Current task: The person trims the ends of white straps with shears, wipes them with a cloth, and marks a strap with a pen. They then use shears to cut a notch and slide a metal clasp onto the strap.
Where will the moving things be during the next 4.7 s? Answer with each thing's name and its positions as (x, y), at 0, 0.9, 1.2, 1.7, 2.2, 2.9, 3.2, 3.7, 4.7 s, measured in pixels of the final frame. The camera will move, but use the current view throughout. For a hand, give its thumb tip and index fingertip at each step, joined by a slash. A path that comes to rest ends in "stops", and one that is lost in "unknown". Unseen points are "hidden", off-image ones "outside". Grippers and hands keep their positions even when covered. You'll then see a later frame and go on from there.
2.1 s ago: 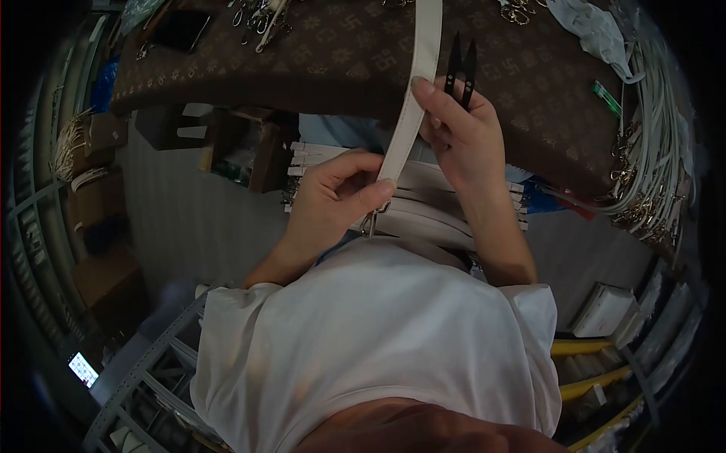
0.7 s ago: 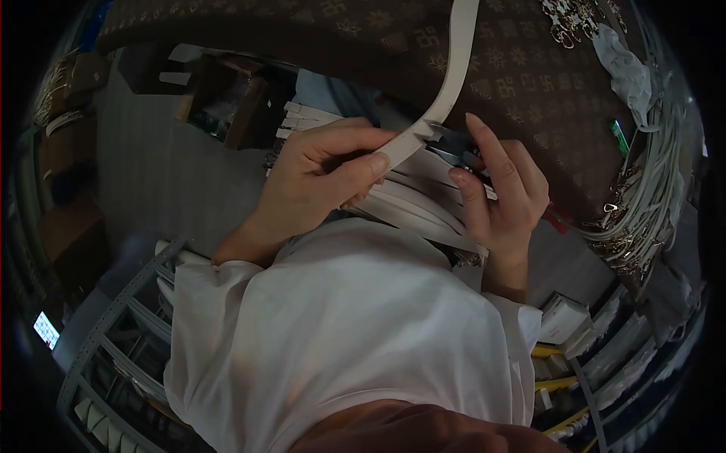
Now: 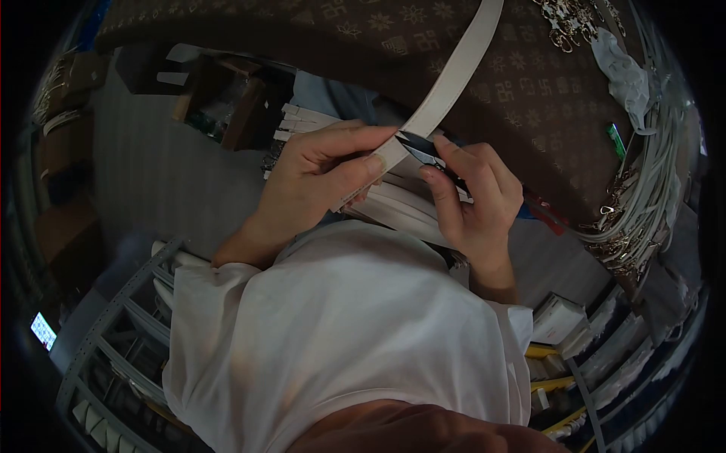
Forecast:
cream strap with metal clasp: (450, 84) (442, 83) (440, 82) (437, 79) (438, 79) (440, 75) (456, 81) (464, 89) (464, 98)
black thread shears: (437, 156) (390, 123) (385, 117) (384, 113) (389, 116) (424, 123) (452, 107) (459, 116) (464, 121)
left hand: (374, 162)/(398, 132) (345, 145)/(373, 122) (340, 142)/(368, 120) (340, 140)/(369, 115) (340, 143)/(369, 118) (358, 135)/(377, 122) (367, 155)/(381, 153) (381, 156)/(389, 152) (383, 162)/(398, 163)
right hand: (421, 169)/(440, 142) (426, 144)/(423, 106) (424, 138)/(420, 103) (421, 136)/(416, 101) (421, 140)/(419, 103) (389, 149)/(407, 126) (412, 99)/(406, 107) (429, 112)/(414, 117) (441, 116)/(428, 122)

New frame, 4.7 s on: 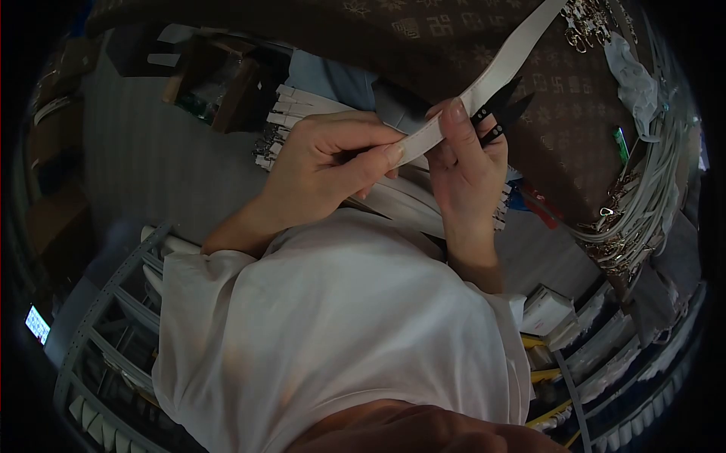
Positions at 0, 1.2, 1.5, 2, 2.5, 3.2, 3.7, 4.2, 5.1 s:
cream strap with metal clasp: (482, 89) outside outside outside outside outside (528, 14) (532, 9) (531, 5)
black thread shears: (492, 119) (585, 120) stops
left hand: (390, 153)/(405, 154) (460, 37)/(457, 23) (452, 50)/(462, 30) (446, 44)/(443, 25) (440, 39)/(434, 25) (436, 41)/(439, 20) (439, 41)/(439, 18) (442, 37)/(444, 18) (442, 42)/(455, 18)
right hand: (456, 107)/(441, 112) (621, 131)/(624, 129) (609, 99)/(610, 97) outside outside outside unknown

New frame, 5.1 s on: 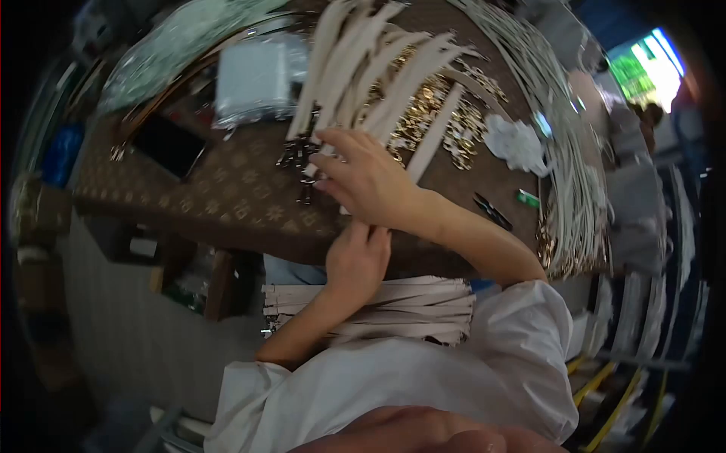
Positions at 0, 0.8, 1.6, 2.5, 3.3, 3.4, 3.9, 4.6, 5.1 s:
cream strap with metal clasp: (424, 156) (426, 145) (434, 141) (412, 160) (430, 157) stops
crumpled white cloth: (516, 144) (516, 144) (516, 144) (526, 123) (519, 155) stops
plastic bag of pale green straps: (181, 43) (181, 43) (181, 43) (181, 43) (181, 43) (181, 43) (188, 36) (156, 54) (187, 33)
left hand: (384, 237)/(386, 219) (405, 217)/(410, 206) (400, 214)/(410, 196) (402, 215)/(410, 199) (351, 179)/(348, 155) (263, 97)/(258, 77) (228, 14)/(218, 11) (159, 19)/(152, 29) (203, 2)/(193, 4)
right hand: (326, 187)/(320, 162) (402, 199)/(406, 178) (435, 208)/(439, 189) (559, 154)/(574, 137) (405, 191)/(400, 161) (403, 190)/(399, 159) stops

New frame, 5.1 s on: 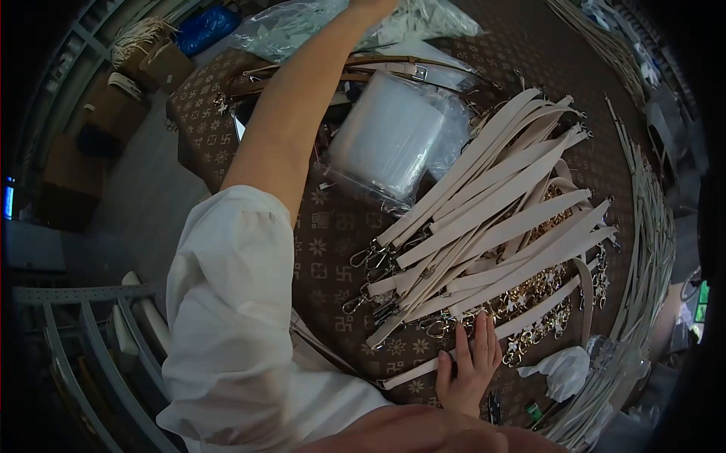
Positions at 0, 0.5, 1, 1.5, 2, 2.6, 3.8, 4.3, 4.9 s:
cream strap with metal clasp: (493, 335) (493, 335) (493, 335) (493, 335) (493, 335) (493, 335) (479, 334) (473, 345) (473, 347)
plastic bag of pale green straps: (357, 20) (365, 21) (361, 18) (360, 19) (360, 21) (373, 18) hidden hidden hidden
white fine-tipped pen: hidden hidden hidden hidden hidden (349, 39) (500, 394) (476, 390) (474, 389)
left hand: outside (377, 50)/(379, 50) (348, 24)/(354, 23) (369, 43)/(378, 35) (359, 40)/(373, 43) (335, 36)/(335, 29) (403, 388)/(414, 383) (394, 386)/(405, 386) (396, 391)/(400, 386)

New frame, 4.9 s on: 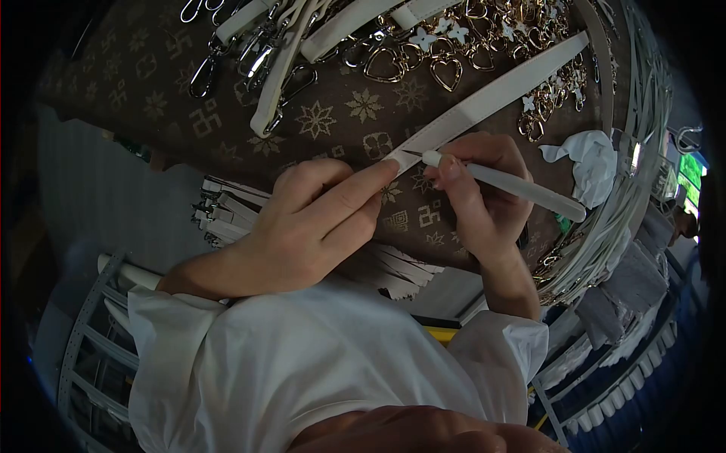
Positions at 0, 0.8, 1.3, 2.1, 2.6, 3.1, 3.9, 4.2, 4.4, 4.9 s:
white fine-tipped pen: (503, 182) (501, 183) (499, 183) (503, 183) (467, 231) (502, 184) (495, 192) (493, 191) (478, 215) (495, 187)
right hand: (442, 162)/(447, 156) (443, 161)/(447, 161) (440, 163)/(444, 158) (443, 163)/(446, 158) (423, 176)/(433, 172) (440, 162)/(444, 162) (432, 170)/(440, 165) (429, 171)/(437, 166) (418, 176)/(428, 169) (431, 167)/(437, 164)

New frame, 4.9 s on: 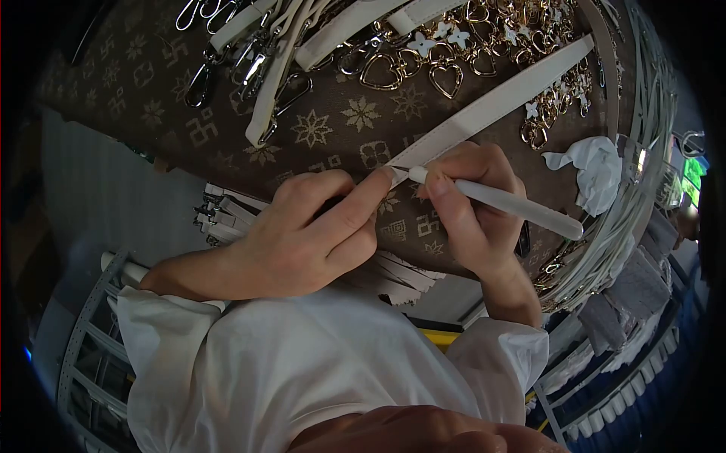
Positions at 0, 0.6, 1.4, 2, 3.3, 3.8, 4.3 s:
white fine-tipped pen: (495, 198) (500, 197) (499, 199) (496, 194) (455, 255) (498, 193) (507, 209)
left hand: (354, 213)/(353, 221) (352, 210)/(350, 225) (352, 208)/(348, 222) (351, 204)/(352, 221) (355, 213)/(352, 224) (353, 204)/(348, 223) (351, 212)/(361, 204)
right hand: (429, 177)/(436, 174) (438, 180)/(439, 173) (430, 185)/(436, 178) (426, 179)/(430, 178) (411, 189)/(424, 187) (430, 176)/(435, 176) (451, 185)/(458, 182)

